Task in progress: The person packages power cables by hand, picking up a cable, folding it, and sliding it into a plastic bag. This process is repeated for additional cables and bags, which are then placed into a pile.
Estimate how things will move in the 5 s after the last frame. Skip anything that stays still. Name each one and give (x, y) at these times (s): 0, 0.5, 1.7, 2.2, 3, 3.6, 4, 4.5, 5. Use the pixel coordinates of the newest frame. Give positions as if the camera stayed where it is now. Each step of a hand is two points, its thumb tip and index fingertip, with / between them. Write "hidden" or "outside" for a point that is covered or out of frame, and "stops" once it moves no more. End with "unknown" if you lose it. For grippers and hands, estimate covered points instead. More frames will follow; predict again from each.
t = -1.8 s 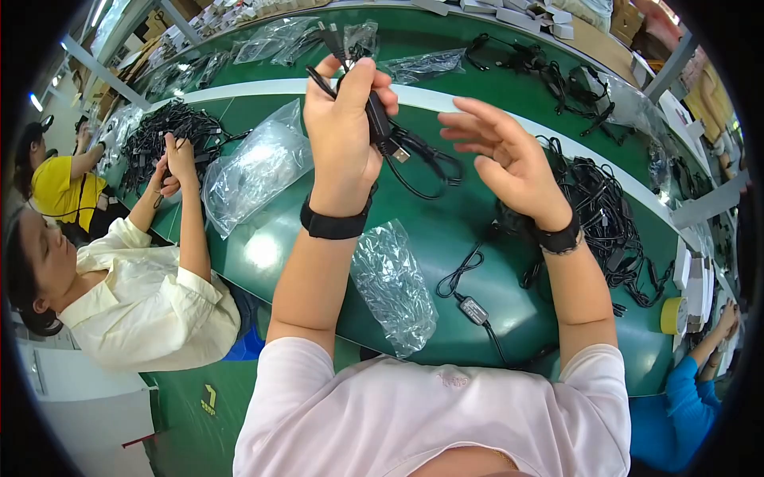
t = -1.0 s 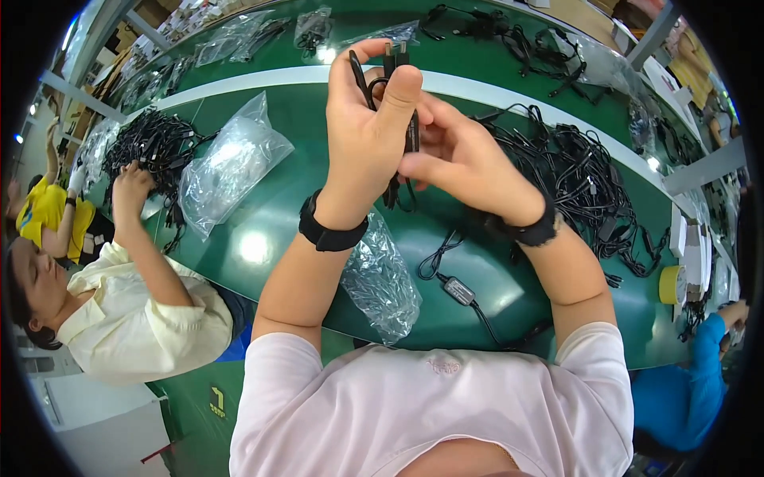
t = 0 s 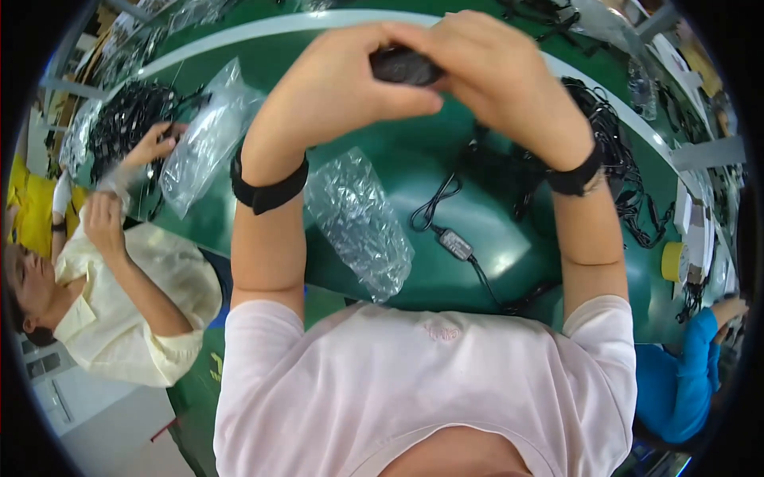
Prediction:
black USB power cable with adapter: (406, 67) (455, 105) (506, 63) (423, 104) (452, 108) (437, 126) (435, 159) (469, 135) (423, 116)
small clear plastic bag: (358, 223) (358, 223) (369, 123) (377, 144) (314, 137) (333, 133) (393, 169) (450, 156) (426, 140)
left hand: (437, 104)/(418, 64) (304, 193)/(284, 179) (422, 147)/(384, 154) (400, 129)/(397, 132) (362, 123)/(362, 115) (404, 125)/(406, 114) (398, 106)/(405, 106) (449, 109)/(452, 106) (412, 50)/(412, 42)
right hand: (442, 59)/(409, 24) (494, 120)/(496, 126) (515, 93)/(466, 93) (476, 126)/(461, 106) (518, 113)/(501, 88) (507, 125)/(487, 85) (492, 154)/(454, 127) (469, 152)/(449, 119) (470, 90)/(446, 70)

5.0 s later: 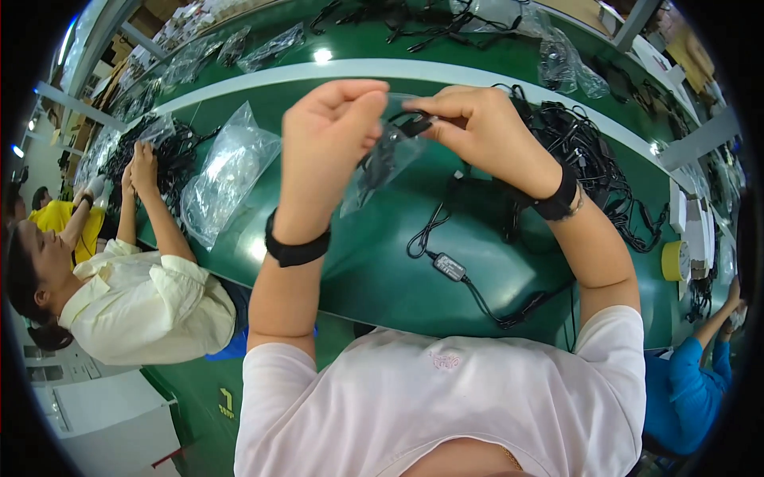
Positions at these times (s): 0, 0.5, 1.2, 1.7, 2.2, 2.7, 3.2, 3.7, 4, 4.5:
black USB power cable with adapter: (392, 145) (364, 124) hidden hidden hidden hidden hidden hidden hidden hidden
small clear plastic bag: (382, 155) (351, 127) hidden hidden hidden hidden hidden hidden hidden hidden
large clear zip bag of bags: (499, 16) (499, 16) (474, 17) (466, 17) outside (302, 102) (314, 183) (346, 176) stops
small clear bag with green mark: (590, 79) (590, 79) (590, 79) (590, 79) (590, 79) (590, 79) (590, 79) (525, 65) (457, 87) (414, 126)
black USB power cable with adapter: hidden hidden hidden hidden hidden hidden (580, 56) (580, 56) (580, 56) (537, 56)
small crinkled clear plastic bag: hidden hidden hidden hidden hidden hidden (418, 208) (467, 184) stops
left hand: (380, 93)/(382, 87) (332, 82)/(331, 72) (325, 141)/(319, 127) (336, 156)/(332, 139) (331, 149)/(328, 135) (256, 131)/(235, 119) (195, 202)/(185, 193) (254, 197)/(238, 169) (441, 142)/(424, 58) (449, 146)/(460, 138)
right hand: (430, 123)/(410, 109) (357, 109)/(359, 107) (443, 4)/outside (503, 13)/(510, 1) outside (424, 108)/(412, 75) (473, 164)/(446, 117) (535, 67)/(536, 56) (490, 92)/(484, 84) (550, 73)/(557, 68)

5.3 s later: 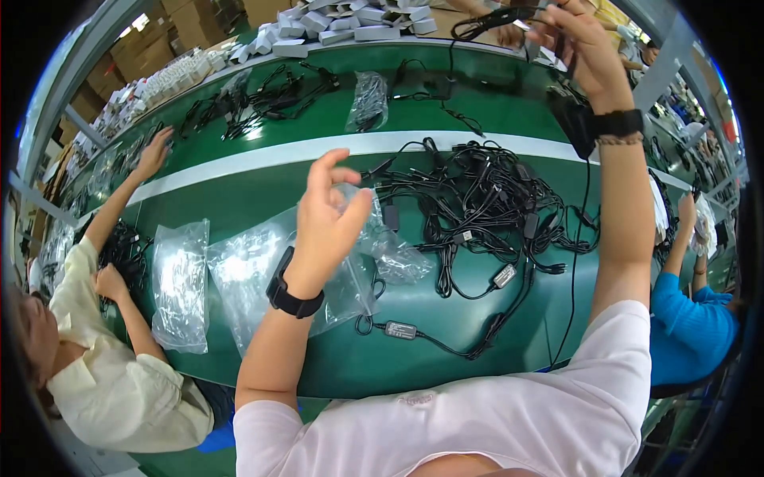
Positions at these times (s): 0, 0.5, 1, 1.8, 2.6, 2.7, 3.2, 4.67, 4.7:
small clear bag with green mark: (362, 221) (275, 205) (325, 230) (327, 257) (364, 249) (356, 249) (357, 250) (369, 245) (375, 245)
black USB power cable with adapter: (495, 30) (252, 153) (292, 177) (331, 168) (346, 189) (344, 193) (364, 212) (358, 159) (362, 159)
left hand: (362, 193)/(342, 162) (251, 160)/(263, 159) (257, 171)/(276, 149) (269, 166)/(279, 136) (319, 178)/(341, 149) (320, 180)/(343, 148) (350, 192)/(361, 157) (366, 207)/(383, 147) (372, 210)/(389, 149)
right hand: (549, 8)/outside (499, 112)/(483, 94) (447, 151)/(443, 150) (418, 165)/(402, 163) (405, 220)/(365, 179) (397, 227)/(359, 192) (392, 173)/(374, 161) (385, 191)/(367, 195) (386, 193)/(372, 190)

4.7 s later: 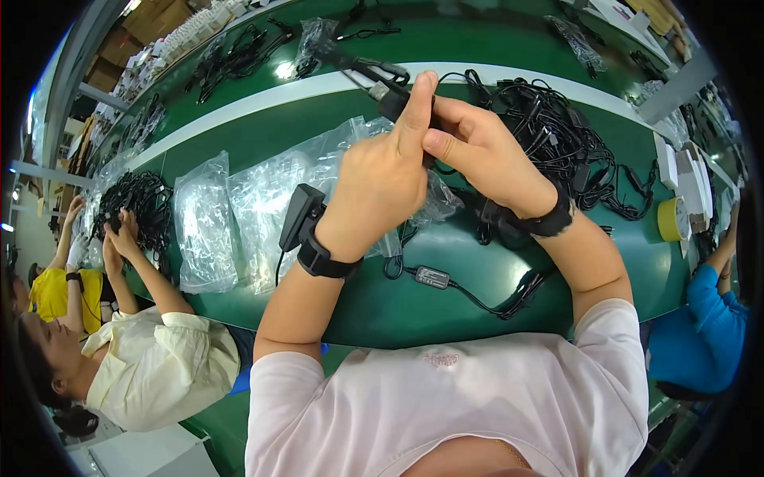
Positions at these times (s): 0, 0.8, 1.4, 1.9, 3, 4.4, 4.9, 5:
small clear bag with green mark: (403, 205) (379, 194) (375, 170) (394, 147) (273, 126) (349, 112) (352, 97) (366, 90)
black USB power cable with adapter: (388, 95) (430, 98) (420, 108) (410, 94) (404, 102) (382, 118) (414, 107) (379, 92)
left hand: (403, 151)/(424, 82) (364, 126)/(343, 67) (379, 192)/(270, 104) (359, 118)/(369, 106) (329, 109)/(334, 103) (409, 142)/(409, 134) (371, 113)/(367, 105) (372, 114)/(366, 109)
right hand: (420, 136)/(403, 130) (455, 103)/(409, 98) (443, 114)/(406, 109) (463, 116)/(447, 82) (474, 123)/(446, 102) (438, 136)/(398, 100) (415, 124)/(371, 68) (397, 102)/(365, 67)

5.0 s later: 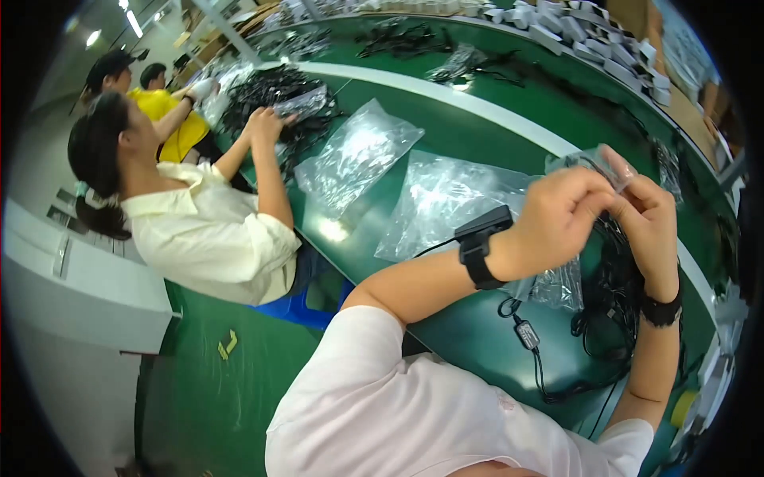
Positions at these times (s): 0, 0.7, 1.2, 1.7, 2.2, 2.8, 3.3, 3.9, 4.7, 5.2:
small clear bag with green mark: (585, 169) (591, 157) (571, 116) stops
black USB power cable with adapter: (591, 176) (589, 169) (570, 118) stops
black USB power cable with adapter: hidden hidden hidden hidden hidden (622, 205) (679, 171) (649, 221) (628, 211) (600, 200)
left hand: (605, 195)/(604, 189) (578, 139)/(575, 128) (527, 126)/(522, 117) (508, 162)/(516, 137) (287, 217)/(298, 207) (339, 227)/(345, 196) (552, 171)/(548, 113) (600, 173)/(603, 176) (611, 224)/(608, 232) (606, 215)/(599, 198)
right hand: (613, 196)/(608, 158) (614, 117)/(606, 109) (596, 153)/(595, 149) (668, 162)/(666, 157) (681, 227)/(678, 199) (633, 207)/(638, 182) (689, 160)/(688, 122) (692, 210)/(696, 164) (655, 197)/(651, 175) (634, 206)/(615, 168)

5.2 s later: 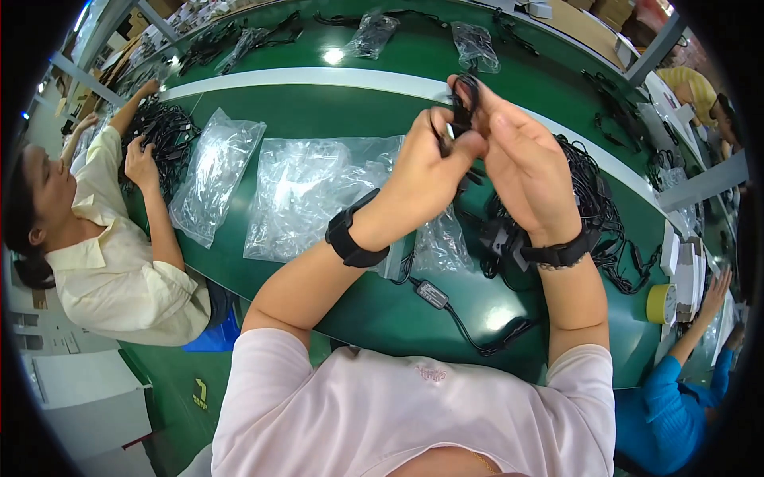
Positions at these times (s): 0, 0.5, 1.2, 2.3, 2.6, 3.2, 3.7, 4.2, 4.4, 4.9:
small crinkled clear plastic bag: (442, 238) (442, 238) (442, 238) (437, 148) (407, 118) (417, 118) (415, 130) (394, 148) (410, 138) (398, 109)
black USB power cable with adapter: (461, 122) (405, 104) (512, 114) (499, 195) (488, 174) (464, 140) (444, 163) (395, 153) (425, 155) (405, 117)
left hand: (476, 135)/(464, 121) (417, 85)/(425, 88) (416, 245)/(408, 207) (461, 172)/(454, 165) (460, 174)/(459, 165) (463, 174)/(461, 166) (444, 186)/(447, 180) (437, 178)/(434, 172) (418, 156)/(414, 148) (390, 121)/(388, 109)
right hand: (501, 111)/(468, 79) (431, 161)/(429, 108) (554, 126)/(533, 66) (531, 212)/(517, 181) (504, 177)/(491, 160) (482, 169)/(475, 147) (464, 163)/(439, 142) (437, 155)/(427, 149) (446, 174)/(428, 133) (439, 101)/(419, 98)

